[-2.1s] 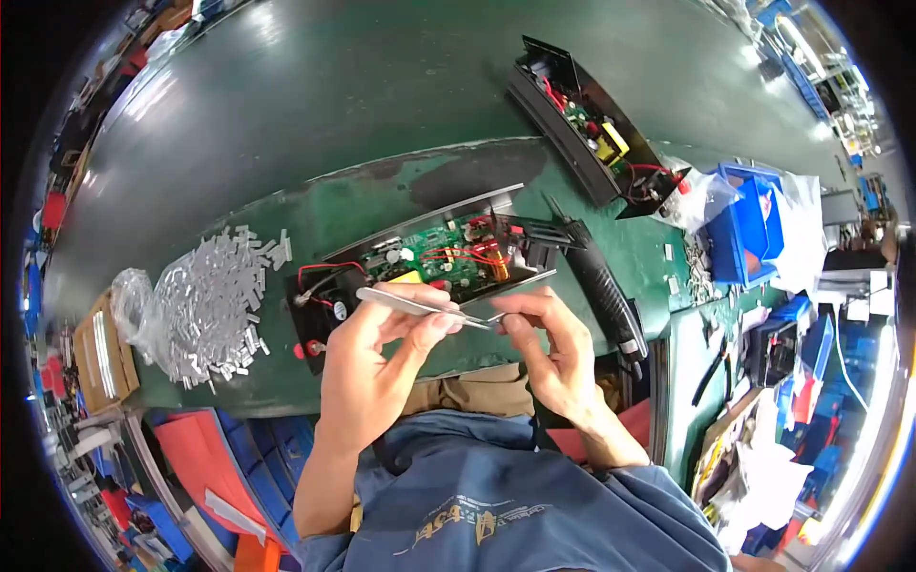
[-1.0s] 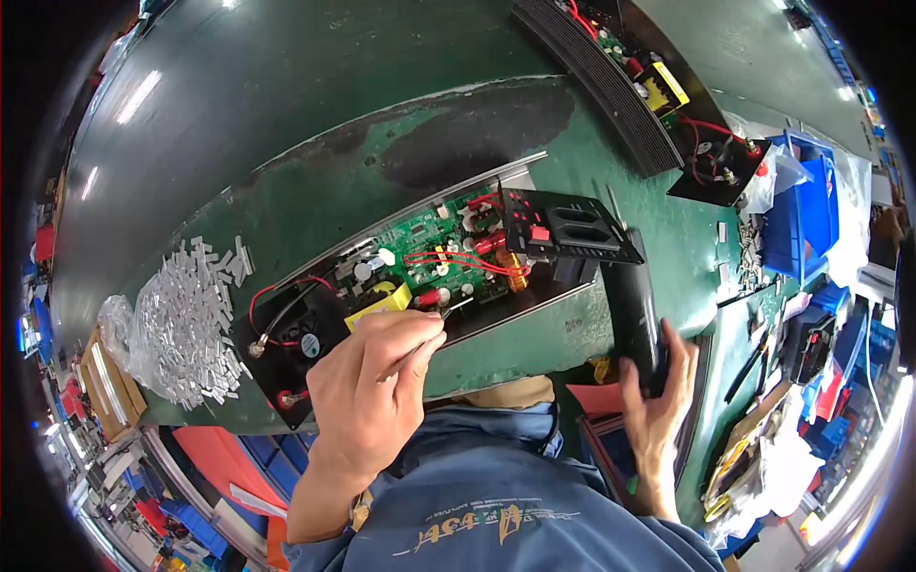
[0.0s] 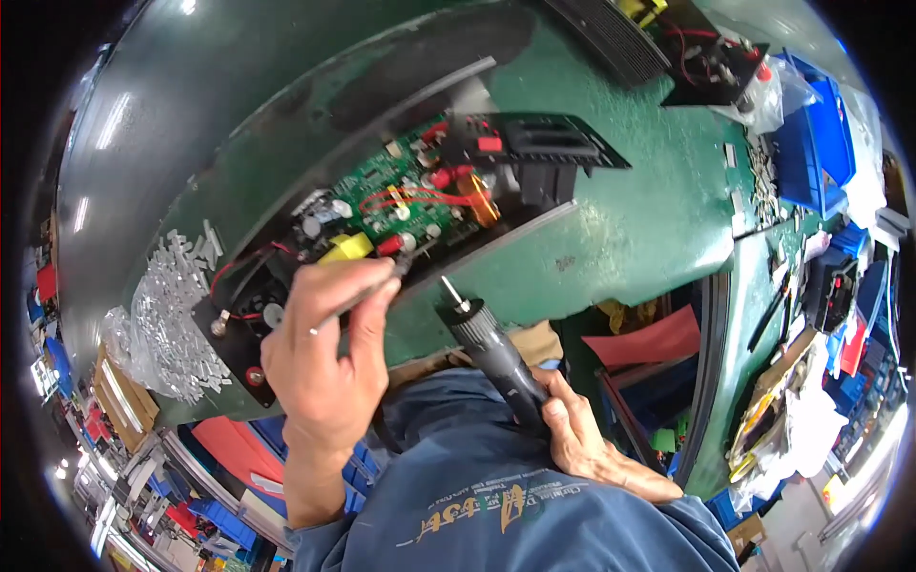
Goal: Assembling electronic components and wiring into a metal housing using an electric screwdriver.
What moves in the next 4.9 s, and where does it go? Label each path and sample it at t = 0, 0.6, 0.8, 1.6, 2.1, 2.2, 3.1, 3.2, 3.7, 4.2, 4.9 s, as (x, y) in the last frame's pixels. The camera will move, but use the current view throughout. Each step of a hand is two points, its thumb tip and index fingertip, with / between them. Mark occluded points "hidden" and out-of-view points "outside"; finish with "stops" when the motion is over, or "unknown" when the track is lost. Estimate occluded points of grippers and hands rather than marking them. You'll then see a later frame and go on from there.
open black inverter housing with circuit board: (394, 212) (394, 212) (394, 212) (389, 217) (383, 228) (381, 227) (219, 3) outside outside (205, 2) (139, 157)
black electric screwdriver: (498, 360) (508, 375) (510, 377) (503, 379) (512, 375) (530, 374) (558, 380) (560, 375) (535, 365) (530, 367) (521, 367)
metal tweezers: (358, 297) (382, 314) (352, 331) (445, 335) (452, 317) hidden hidden hidden hidden hidden (142, 357)
left hand: (389, 288)/(369, 273) (404, 301)/(388, 288) (384, 317)/(374, 302) (409, 320)/(420, 267) (412, 312)/(421, 274) (407, 314)/(408, 288) (206, 35)/(189, 33) (210, 20)/(193, 16) (181, 7)/(179, 11) (190, 36)/(170, 32) (131, 287)/(103, 280)
right hand: (540, 401)/(518, 375) (565, 393)/(498, 398) (525, 425)/(501, 399) (562, 395)/(502, 407) (570, 381)/(503, 390) (584, 397)/(530, 385) (602, 394)/(553, 368) (603, 391)/(555, 365) (571, 387)/(544, 354) (568, 388)/(542, 355) (564, 388)/(528, 360)

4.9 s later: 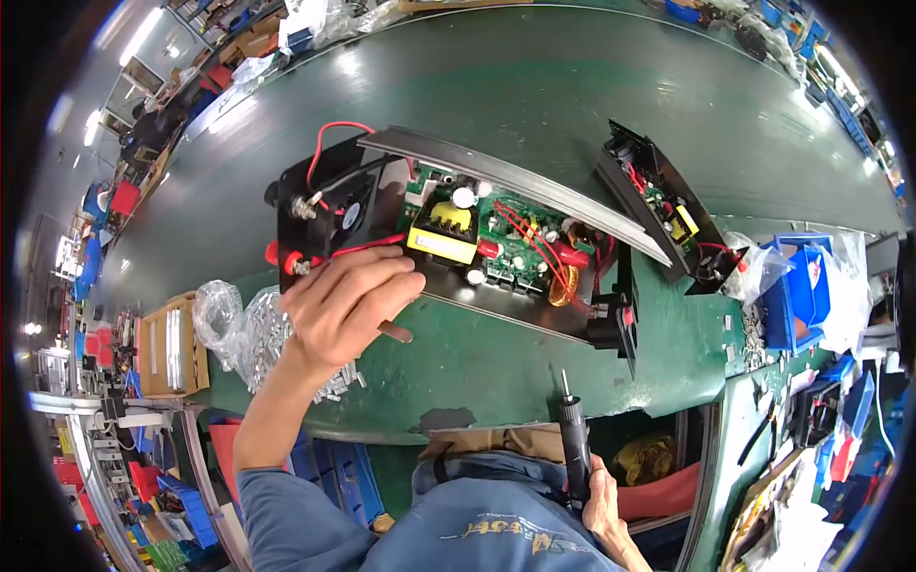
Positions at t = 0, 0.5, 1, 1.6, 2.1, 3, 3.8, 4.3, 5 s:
open black inverter housing with circuit board: (465, 236) (495, 163) (454, 88) (335, 184) stops
open black inverter housing with circuit board: (666, 210) (666, 210) (666, 210) (651, 228) (540, 315) (547, 331) (554, 333) (544, 331) (544, 330)
black electric screwdriver: (575, 446) (578, 448) (574, 442) (611, 459) (679, 350) (665, 331) stops
metal tweezers: (392, 330) (429, 225) hidden hidden (497, 284) hidden (441, 340) hidden hidden
left hand: (404, 290)/(407, 274) (445, 207)/(437, 197) (437, 118)/(428, 109) (619, 217)/(595, 238) (505, 290)/(479, 289) (495, 268)/(518, 233) (464, 308)/(449, 308) (426, 314)/(421, 306) (448, 320)/(430, 295)
right hand: (598, 470)/(570, 460) (599, 473)/(571, 457) (591, 470)/(568, 454) (616, 487)/(589, 468) (665, 388)/(679, 368) (542, 450)/(544, 432) (593, 402)/(573, 369) (602, 395)/(579, 370) (601, 397)/(579, 370)

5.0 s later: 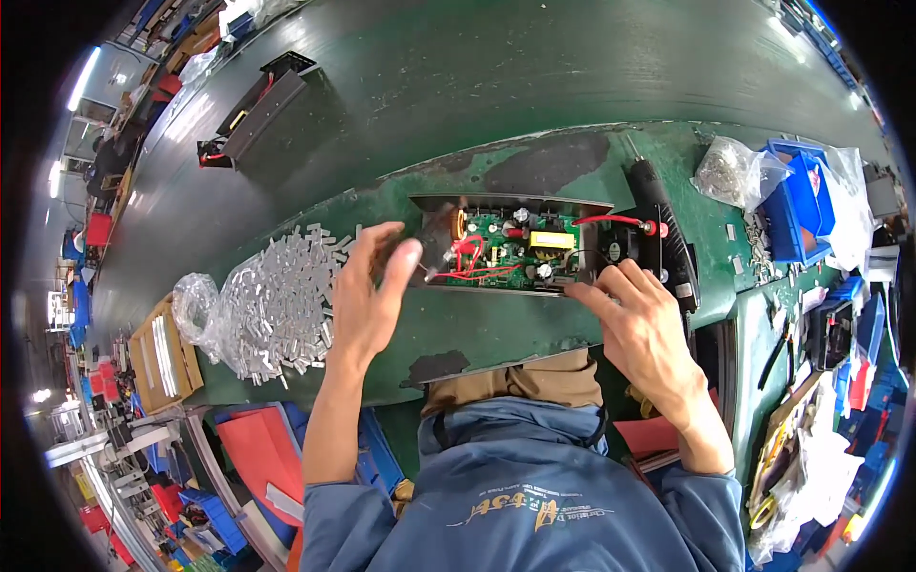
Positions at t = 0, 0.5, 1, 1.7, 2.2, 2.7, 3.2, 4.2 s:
black electric screwdriver: (664, 229) (664, 229) (664, 229) (664, 229) (664, 229) (664, 229) (664, 229) (581, 376)
metal tweezers: hidden hidden hidden (462, 378) (507, 306) (511, 306) (502, 291) (531, 294)
small metal strip: hidden hidden hidden hidden (580, 324) (580, 322) (576, 269) (568, 270)
left hand: (416, 251)/(395, 229) (388, 250)/(384, 255) (305, 310)/(290, 309) (480, 352)/(483, 352) (528, 309)/(519, 292) (523, 313)/(517, 295) (509, 293)/(503, 278) (534, 288)/(537, 275)
right hand: (603, 318)/(574, 289) (613, 314)/(580, 287) (627, 299)/(598, 269) (516, 371)/(511, 343) (590, 329)/(584, 313) (585, 327)/(580, 312) (693, 298)/(709, 278) (584, 433)/(581, 413)

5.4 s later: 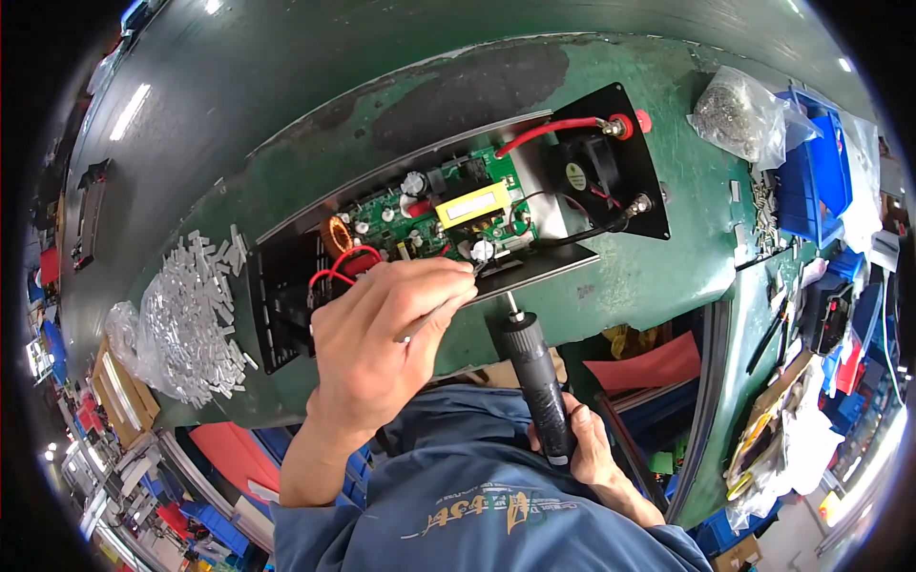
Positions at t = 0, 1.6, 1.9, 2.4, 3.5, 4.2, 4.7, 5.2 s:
metal tweezers: (441, 307) (458, 298) (451, 289) (441, 152) hidden (444, 271) hidden hidden
left hand: (453, 290)/(453, 281) (463, 261)/(455, 210) (446, 251)/(450, 206) (429, 162)/(429, 118) (411, 238)/(414, 193) (461, 245)/(458, 192) (463, 231)/(459, 186) (458, 289)/(437, 255)
right hand: (580, 409)/(526, 404) (529, 441)/(524, 408) (529, 442)/(521, 408) (526, 439)/(520, 408) (524, 442)/(519, 408) (520, 443)/(516, 410) (519, 445)/(518, 412) (515, 445)/(519, 422)

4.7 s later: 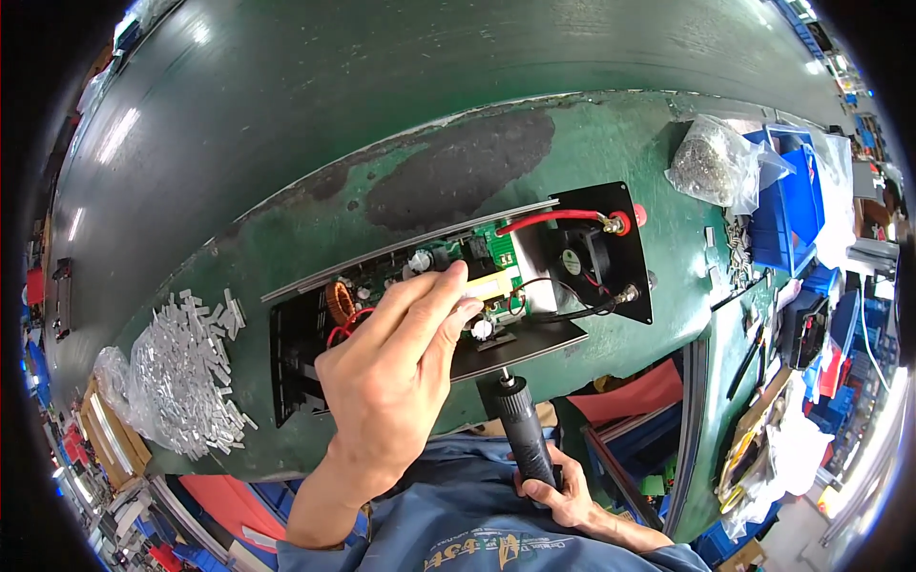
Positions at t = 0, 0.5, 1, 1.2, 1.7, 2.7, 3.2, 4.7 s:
open black inverter housing with circuit board: (458, 293) (460, 297) (459, 298) (459, 301) (451, 299) (446, 294) (454, 229) (407, 312)
black electric screwdriver: (525, 433) (523, 435) (523, 436) (523, 439) (520, 440) (657, 293) (658, 263) (658, 263)
metal tweezers: hidden hidden hidden hidden hidden (506, 193) hidden (233, 331)
left hand: (460, 308)/(457, 268) (457, 361)/(437, 331) (436, 381)/(459, 345) (436, 380)/(459, 343) (441, 383)/(453, 351) (490, 195)/(448, 188) (317, 255)/(304, 229) (241, 327)/(229, 319)
right hand: (515, 488)/(511, 457) (512, 488)/(513, 466) (510, 492)/(516, 463) (534, 480)/(510, 462) (557, 456)/(504, 458) (673, 368)/(682, 330) (644, 387)/(649, 348) (507, 397)/(494, 384)

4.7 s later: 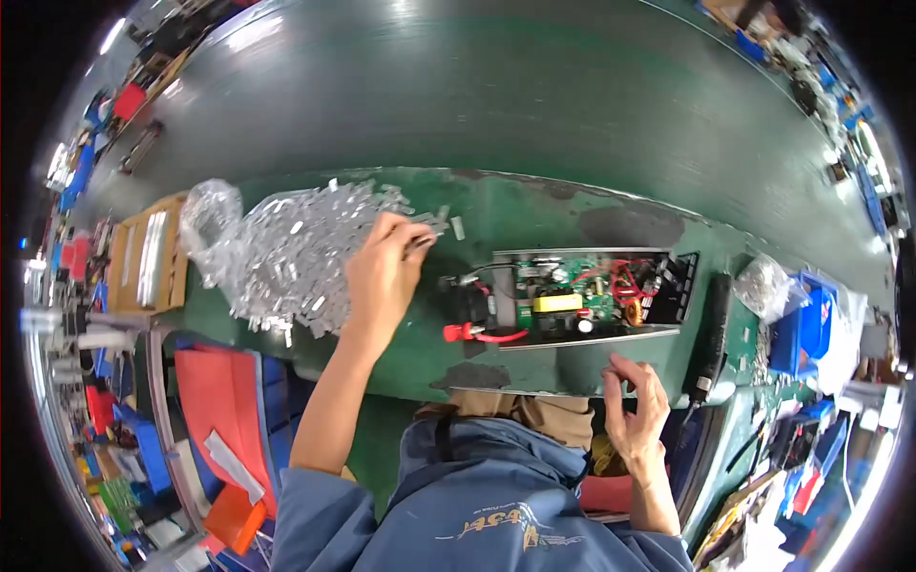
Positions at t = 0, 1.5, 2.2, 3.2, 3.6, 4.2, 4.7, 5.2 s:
open black inverter housing with circuit board: (572, 297) (572, 297) (553, 303) (576, 298) stops
black electric screwdriver: (710, 336) (710, 336) (710, 336) (710, 336) (686, 393) (576, 426) (579, 430) (588, 435)
metal tweezers: (418, 243) (566, 329) (542, 370) (562, 337) (587, 337) (581, 321) (583, 330) (587, 337)
small metal strip: hidden (612, 361) (599, 375) (612, 324) (620, 319) stops
left hand: (427, 245)/(422, 233) (577, 338)/(571, 319) (546, 376)/(545, 362) (573, 339)/(577, 322) (592, 337)/(599, 319) (587, 322)/(590, 312) (587, 333)/(597, 318) (592, 338)/(601, 323)
right hand: (606, 380)/(612, 359) (612, 368)/(606, 352) (573, 266)/(569, 254) (714, 362)/(739, 343) (653, 437)/(683, 413) (594, 464)/(585, 441) (607, 457)/(569, 450) (625, 446)/(562, 450)

